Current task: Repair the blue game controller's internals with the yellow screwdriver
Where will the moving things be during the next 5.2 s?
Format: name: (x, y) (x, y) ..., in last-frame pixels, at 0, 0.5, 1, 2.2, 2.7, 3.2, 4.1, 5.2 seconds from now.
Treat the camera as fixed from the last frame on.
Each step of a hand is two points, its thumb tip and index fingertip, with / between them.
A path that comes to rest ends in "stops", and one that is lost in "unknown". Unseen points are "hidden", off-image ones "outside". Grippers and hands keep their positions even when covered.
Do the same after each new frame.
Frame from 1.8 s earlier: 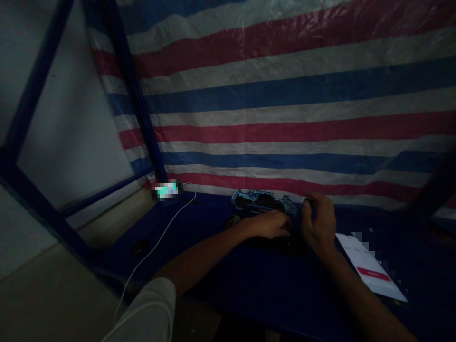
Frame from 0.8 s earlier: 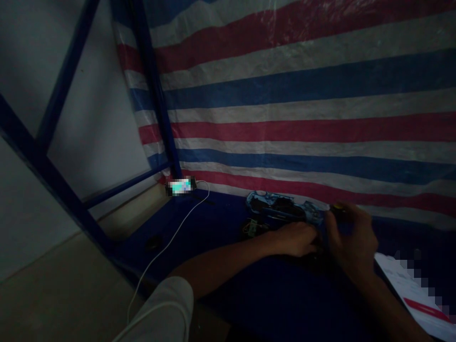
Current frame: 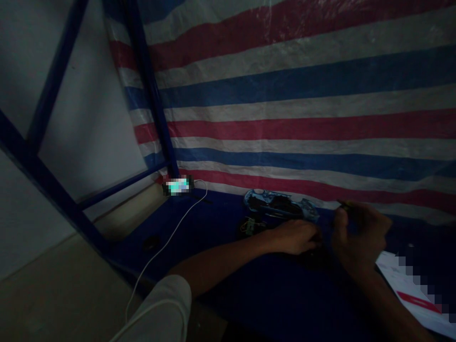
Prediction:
yellow and black screwdriver: (338, 210) (348, 212) (344, 211) stops
left hand: (319, 245)/(320, 243) (261, 200)/(263, 199) (220, 196)/(223, 196) (217, 199)/(220, 201) (215, 202)/(219, 202) (215, 203)/(219, 202) (216, 204)/(219, 203) (222, 206)/(223, 207)
right hand: (336, 211)/(350, 202) (359, 207)/(377, 204) (351, 208)/(368, 203) stops

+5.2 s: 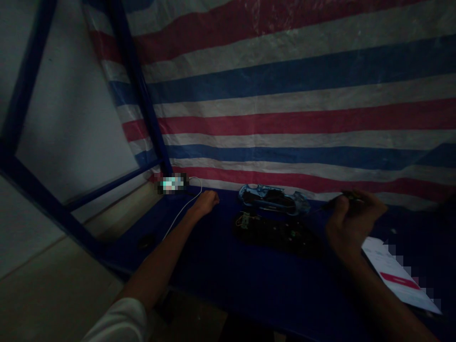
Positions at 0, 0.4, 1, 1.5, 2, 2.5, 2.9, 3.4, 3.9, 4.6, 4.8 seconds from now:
yellow and black screwdriver: (333, 201) (328, 203) (319, 203) (317, 205) (319, 205) (316, 204) (317, 204) (312, 204) (319, 203) (313, 200) (313, 204)
left hand: (217, 202)/(218, 203) (219, 192)/(219, 193) (247, 204)/(247, 204) (257, 219)/(258, 216) (258, 221)/(258, 217) (258, 221)/(258, 217) (258, 221)/(258, 217) (257, 221)/(258, 217) (258, 220)/(258, 216) (290, 217)/(288, 213) (295, 227)/(294, 223)
right hand: (339, 198)/(354, 192) (329, 198)/(340, 191) (317, 201)/(326, 193) (307, 201)/(318, 193) (307, 200)/(322, 197) (310, 199)/(314, 192) (310, 200)/(320, 193) (318, 202)/(313, 190) (321, 201)/(319, 192) (314, 192)/(310, 186) (317, 196)/(313, 186)

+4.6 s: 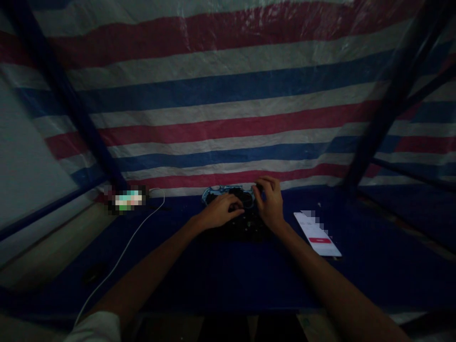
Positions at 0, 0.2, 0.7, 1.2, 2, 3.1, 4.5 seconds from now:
left hand: (243, 211)/(242, 208) (250, 219)/(249, 215) (248, 218)/(252, 216) (249, 219)/(252, 215) (249, 217)/(252, 216) (249, 218)/(252, 215) (254, 213)/(258, 212)

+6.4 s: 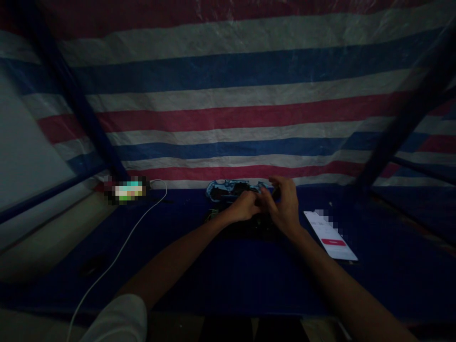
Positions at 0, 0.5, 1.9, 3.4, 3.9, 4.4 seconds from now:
left hand: (265, 209)/(267, 210) (268, 208)/(267, 208) (261, 218)/(263, 212) stops

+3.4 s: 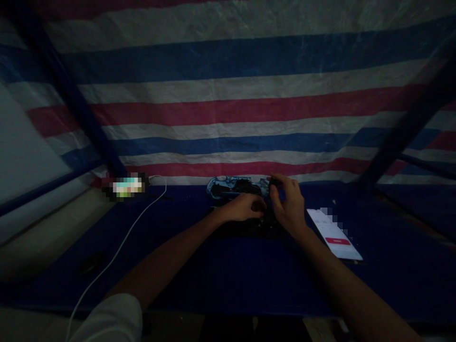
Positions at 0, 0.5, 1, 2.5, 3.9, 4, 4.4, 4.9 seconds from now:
left hand: (263, 215)/(266, 211) (262, 215)/(266, 211) (262, 215)/(267, 211) (262, 215)/(265, 211) (262, 215)/(264, 211) (262, 215)/(264, 211) (266, 226)/(265, 217) (261, 241)/(264, 216)

